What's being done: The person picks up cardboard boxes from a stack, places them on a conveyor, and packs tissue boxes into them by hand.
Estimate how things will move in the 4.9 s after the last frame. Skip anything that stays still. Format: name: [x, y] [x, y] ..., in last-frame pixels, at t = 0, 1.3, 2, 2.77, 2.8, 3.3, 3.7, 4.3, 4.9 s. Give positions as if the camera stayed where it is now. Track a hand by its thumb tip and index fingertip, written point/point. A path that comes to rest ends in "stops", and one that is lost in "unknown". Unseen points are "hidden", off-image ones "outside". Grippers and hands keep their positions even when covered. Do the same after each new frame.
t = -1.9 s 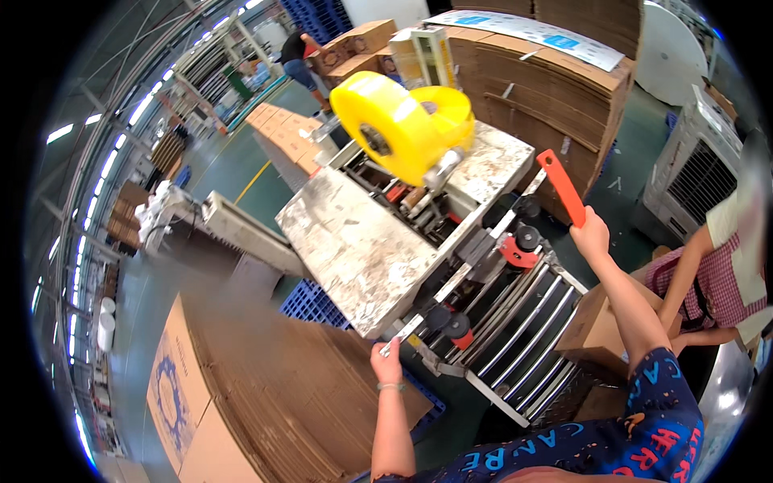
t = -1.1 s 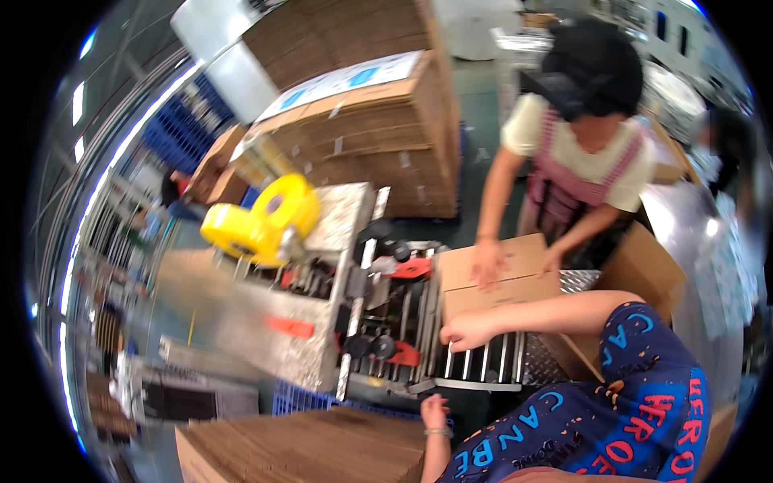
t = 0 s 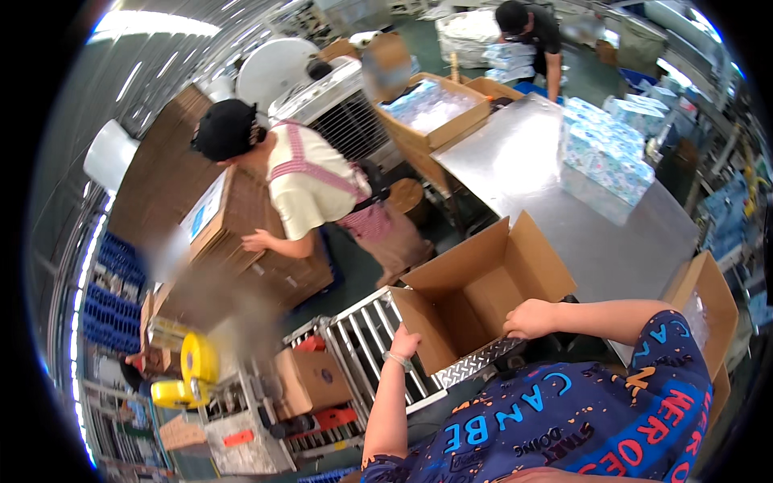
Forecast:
brown cardboard box: [477, 296] [500, 297] stops
blue floral tissue pack: [601, 167] [584, 189] [519, 232] [518, 329] [517, 331] [522, 319] [522, 319] [522, 319] hidden
blue floral tissue pack: [608, 145] [604, 132] [628, 205] [504, 310] [504, 312] [500, 307] [500, 307] [500, 307] hidden
blue floral tissue pack: hidden [591, 152] [591, 152] [591, 152] [591, 152] [556, 167] [556, 236] [564, 223] [538, 289]
blue floral tissue pack: hidden hidden hidden [626, 171] [626, 171] [626, 171] [626, 176] [627, 224] [477, 284]
left hand: [421, 336]/[420, 321] [572, 213]/[578, 186] [495, 290]/[479, 257] [512, 349]/[504, 339] [508, 345]/[500, 334] [519, 251]/[520, 243] [570, 229]/[577, 196] [561, 225]/[556, 182] [523, 339]/[515, 313]
right hand: [512, 338]/[514, 331] [608, 179]/[609, 150] [625, 222]/[632, 181] [509, 318]/[490, 314] [512, 318]/[498, 314] [567, 175]/[576, 150] [638, 192]/[640, 158] [626, 233]/[635, 194] [531, 274]/[504, 266]

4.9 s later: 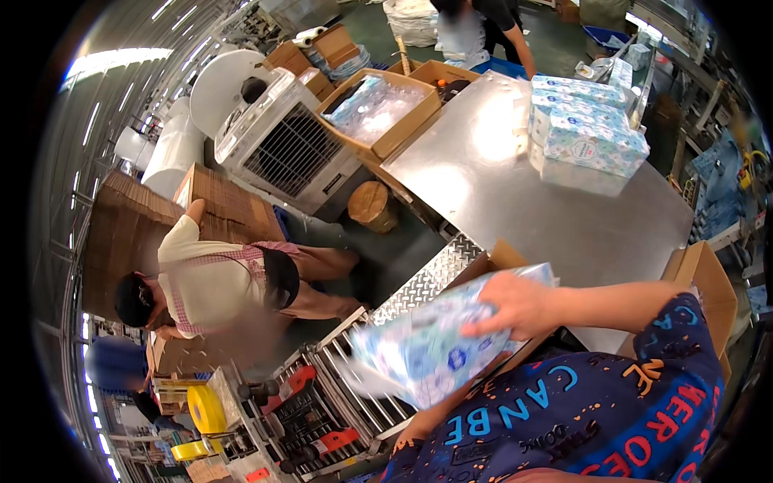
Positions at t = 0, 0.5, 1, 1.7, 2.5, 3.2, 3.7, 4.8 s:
blue floral tissue pack: [521, 308] [500, 352] [501, 339] [501, 339] [501, 339] [501, 339] [501, 339] hidden
blue floral tissue pack: [441, 338] [462, 309] [484, 300] [484, 300] [484, 300] [484, 300] hidden hidden
blue floral tissue pack: [589, 147] [589, 147] [589, 147] [589, 147] [604, 164] [553, 230] [521, 237] [500, 340]
blue floral tissue pack: [582, 115] [582, 115] [582, 115] [582, 115] [582, 115] [576, 146] [614, 241] [447, 314]
left hand: [509, 356]/[499, 328] [499, 348]/[485, 330] [487, 326]/[477, 313] [477, 326]/[472, 316] [473, 311]/[465, 298] [558, 238]/[567, 204] [496, 274]/[465, 240] [486, 343]/[483, 319]
right hand: [504, 321]/[467, 327] [477, 316]/[461, 312] [680, 333]/[686, 340] [684, 355]/[683, 356] [609, 200]/[623, 175] [593, 180]/[604, 145] [599, 255]/[613, 207] [474, 305]/[443, 303]

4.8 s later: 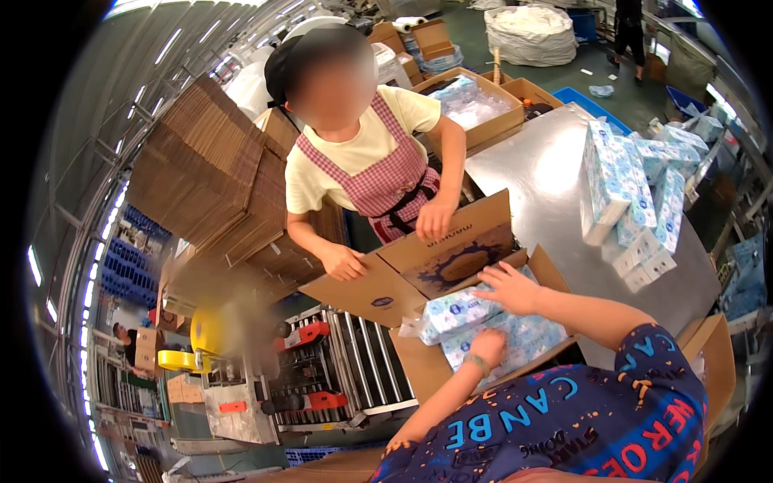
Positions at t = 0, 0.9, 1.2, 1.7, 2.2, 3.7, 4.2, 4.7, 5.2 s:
brown cardboard box: [483, 336] [483, 336] [483, 336] [483, 336] [407, 369] [332, 358] [291, 362] [272, 388] [272, 388]
blue floral tissue pack: [513, 347] [511, 357] [511, 357] [511, 357] [417, 396] hidden hidden hidden hidden
blue floral tissue pack: [473, 307] [479, 301] [482, 303] [487, 304] [401, 344] hidden hidden hidden hidden
left hand: [500, 346]/[503, 322] [429, 321]/[421, 325] [465, 336]/[441, 317] [436, 360]/[413, 352] [371, 390]/[360, 375] [357, 363]/[340, 349] [311, 365]/[302, 357] [305, 472]/[294, 467] outside
right hand: [500, 304]/[473, 293] [490, 319]/[491, 317] [500, 322]/[494, 304] [563, 285]/[566, 279] [477, 348]/[478, 333] [389, 339]/[403, 322] [339, 338]/[352, 328] [423, 389]/[429, 391] [415, 372]/[418, 371]

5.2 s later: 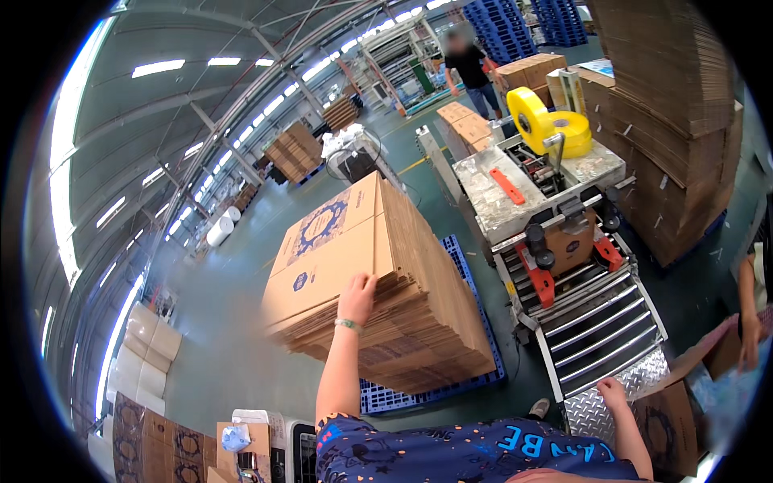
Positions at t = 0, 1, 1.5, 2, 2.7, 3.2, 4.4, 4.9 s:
brown cardboard box: [326, 251] [331, 221] hidden hidden hidden hidden hidden [602, 329]
left hand: [370, 289]/[372, 276] [329, 291]/[328, 277] [349, 259]/[351, 259] [354, 262]/[352, 264] [386, 226]/[382, 229] [394, 227]/[387, 230] [389, 185]/[370, 197] [629, 306]/[597, 258]
right hand: [599, 386]/[598, 387] [597, 448]/[591, 453] [586, 431]/[586, 433] [586, 448]/[586, 449] [595, 446]/[597, 445] [585, 452]/[588, 450] [583, 442]/[588, 442] [603, 467]/[662, 445]

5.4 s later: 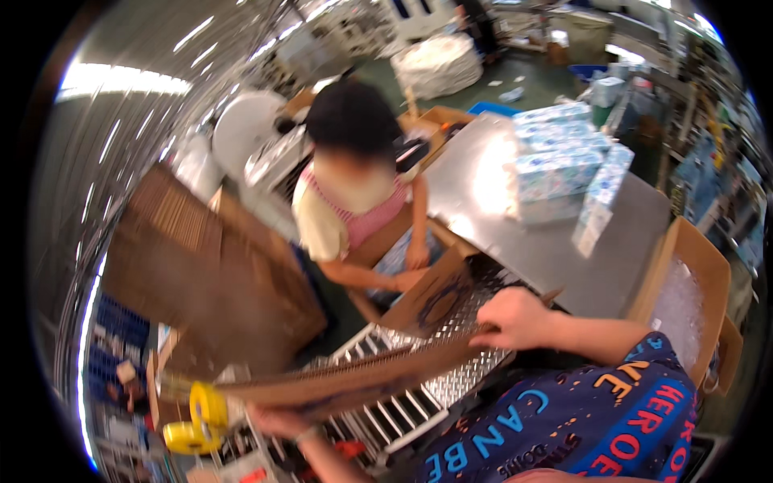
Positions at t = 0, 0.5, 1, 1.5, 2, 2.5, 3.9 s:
brown cardboard box: [380, 372] [438, 341] [427, 333] [474, 324] [472, 318] [444, 372] [467, 338]
left hand: [251, 401]/[253, 387] [393, 355]/[383, 352] [363, 371]/[354, 375] [504, 365]/[481, 342] [505, 354]/[477, 328] [367, 412]/[376, 407] [424, 318]/[413, 304]
right hand: [476, 344]/[492, 326] [471, 315]/[451, 297] [508, 301]/[510, 305] [532, 321]/[519, 326] [501, 307]/[477, 299] [477, 314]/[488, 309] [610, 192]/[594, 174]

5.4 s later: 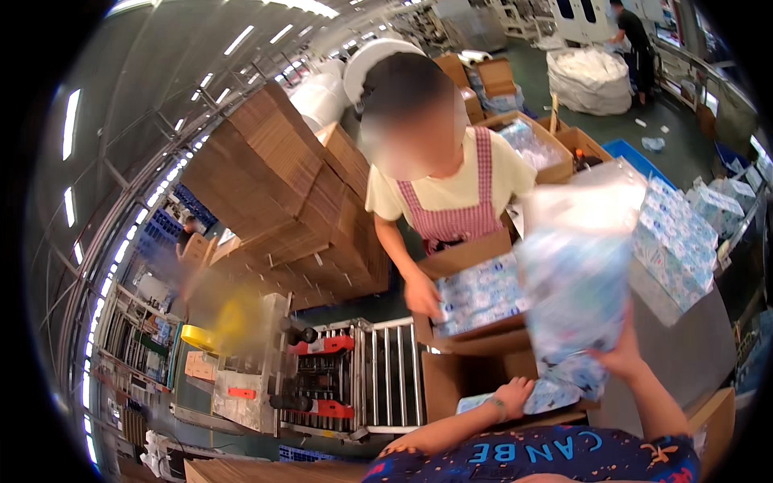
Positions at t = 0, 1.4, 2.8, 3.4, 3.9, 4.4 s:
blue floral tissue pack: [519, 400] [575, 388] hidden hidden hidden hidden
blue floral tissue pack: [577, 278] [566, 365] hidden hidden hidden hidden
blue floral tissue pack: [668, 266] [645, 270] hidden [527, 408] [529, 400] [529, 400]
blue floral tissue pack: [679, 235] [679, 235] [500, 379] [510, 365] [529, 359] [529, 359]
left hand: [519, 408]/[530, 383] [621, 311]/[638, 287] [523, 421]/[532, 394] [505, 393]/[508, 366] [508, 375]/[509, 361] [545, 376]/[547, 370]
right hand: [590, 346]/[600, 305] [651, 315]/[656, 275] [521, 386]/[492, 377] [542, 363]/[539, 355] [654, 475]/outside [653, 475]/[658, 477]

